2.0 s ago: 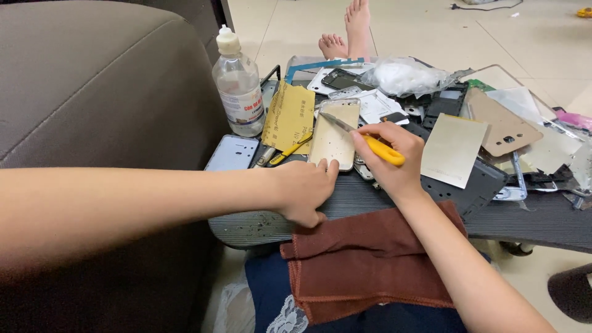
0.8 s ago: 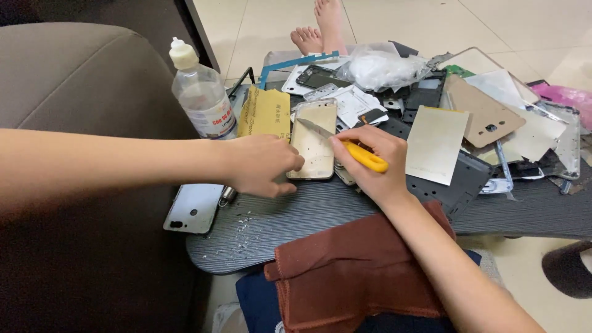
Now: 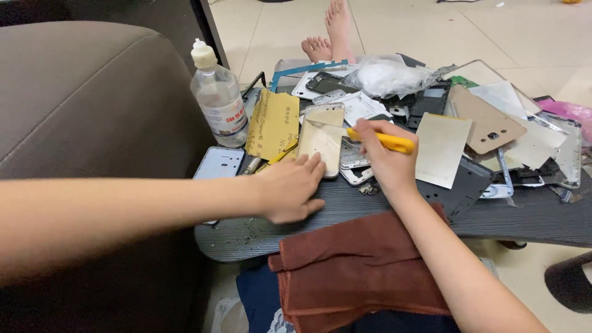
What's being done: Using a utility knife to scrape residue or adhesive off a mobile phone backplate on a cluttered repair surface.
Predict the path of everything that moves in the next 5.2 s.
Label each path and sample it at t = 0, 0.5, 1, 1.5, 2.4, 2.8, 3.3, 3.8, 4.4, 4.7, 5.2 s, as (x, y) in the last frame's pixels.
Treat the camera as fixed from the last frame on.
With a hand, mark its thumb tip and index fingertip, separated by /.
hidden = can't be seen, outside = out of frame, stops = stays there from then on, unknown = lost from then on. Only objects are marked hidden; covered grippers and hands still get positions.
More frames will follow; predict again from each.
left hand: (322, 202)/(321, 162) (304, 218)/(305, 172) (292, 226)/(293, 191) (275, 218)/(278, 186) (295, 226)/(294, 190) (266, 226)/(272, 191) (302, 228)/(301, 193) (286, 229)/(288, 193) (300, 217)/(299, 185) (298, 226)/(298, 188) (299, 228)/(303, 183)
right hand: (358, 122)/(356, 129) (357, 131)/(359, 131) (356, 130)/(356, 129) (355, 132)/(357, 131) (355, 133)/(356, 133) (355, 132)/(357, 131) (355, 133)/(357, 131) (355, 133)/(357, 131) (354, 134)/(356, 132) (364, 127)/(366, 125) (361, 126)/(362, 126)

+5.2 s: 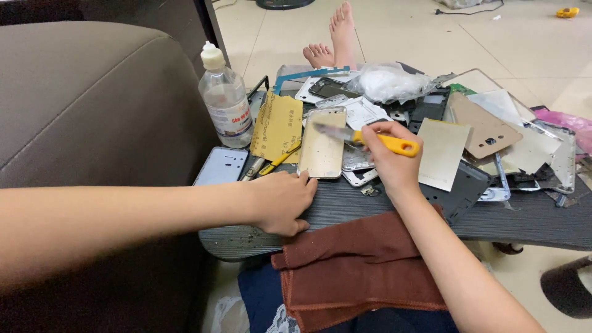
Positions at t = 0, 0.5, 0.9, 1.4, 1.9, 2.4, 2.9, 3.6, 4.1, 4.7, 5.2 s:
left hand: (302, 225)/(306, 182) (303, 224)/(314, 177) (303, 221)/(305, 183) (304, 222)/(302, 190) (303, 220)/(300, 191) (303, 221)/(301, 190) (302, 221)/(300, 193) (302, 221)/(301, 188) (264, 240)/(275, 190) (280, 223)/(286, 181) (287, 225)/(293, 183)

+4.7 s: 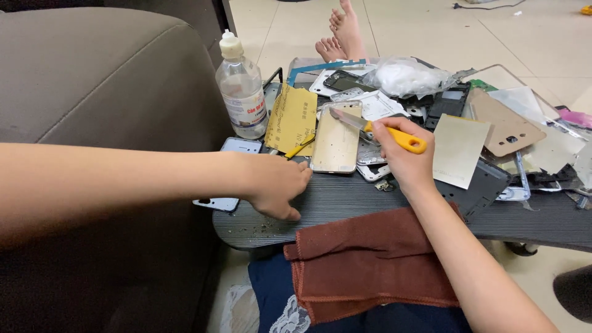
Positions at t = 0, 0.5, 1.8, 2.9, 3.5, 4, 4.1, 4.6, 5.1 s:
left hand: (294, 216)/(300, 174) (301, 219)/(307, 177) (287, 193)/(300, 151) (313, 227)/(319, 182) (314, 226)/(332, 177) (301, 217)/(317, 170) (300, 216)/(316, 170) (327, 224)/(335, 175) (324, 225)/(336, 174)

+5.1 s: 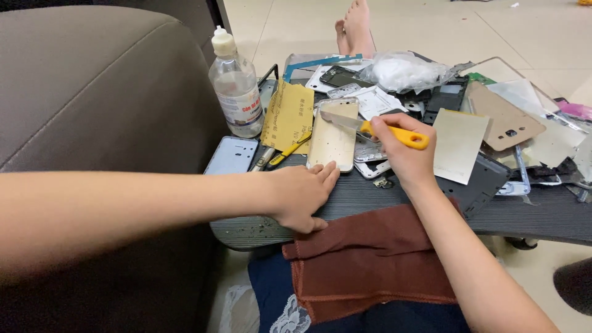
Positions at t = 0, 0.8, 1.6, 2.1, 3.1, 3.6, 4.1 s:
left hand: (322, 224)/(333, 171) (314, 214)/(323, 164) (305, 228)/(314, 177) (301, 209)/(309, 164) (306, 221)/(319, 170) (304, 221)/(318, 171) (282, 232)/(303, 179)
right hand: (373, 120)/(373, 121) (373, 120)/(374, 121) (378, 117)/(375, 121) (377, 118)/(374, 122) (385, 115)/(384, 118) stops

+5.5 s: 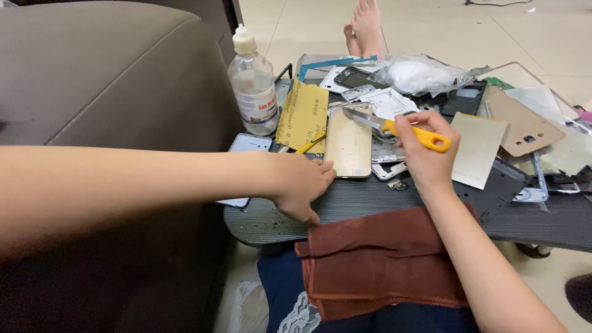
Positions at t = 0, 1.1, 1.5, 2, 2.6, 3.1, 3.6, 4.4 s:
yellow-handled knife: (395, 128) (372, 145) stops
left hand: (315, 223)/(329, 172) (322, 220)/(346, 172) (321, 219)/(345, 172) (322, 220)/(346, 173) (315, 215)/(340, 169) (313, 205)/(331, 163) (325, 202)/(342, 159) (326, 232)/(333, 184)
right hand: (397, 118)/(402, 119) (368, 140)/(366, 144) (375, 140)/(369, 146) (374, 145)/(368, 144) (375, 146)/(370, 145) (372, 148)/(368, 144) (374, 148)/(370, 145) (374, 145)/(373, 143)

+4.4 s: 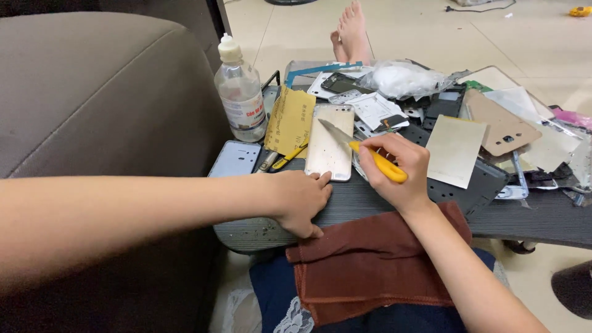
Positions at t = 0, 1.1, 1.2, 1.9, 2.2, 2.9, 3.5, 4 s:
left hand: (318, 234)/(324, 187) (298, 226)/(312, 181) (299, 236)/(314, 188) (312, 229)/(328, 179) (301, 237)/(320, 182) (300, 237)/(331, 187) (301, 239)/(332, 187) (301, 239)/(330, 191)
right hand: (362, 147)/(361, 146) (360, 147)/(361, 143) (361, 147)/(362, 143) (365, 142)/(364, 141) (364, 144)/(363, 143) (362, 146)/(360, 145) (357, 153)/(357, 150) (352, 156)/(352, 149)

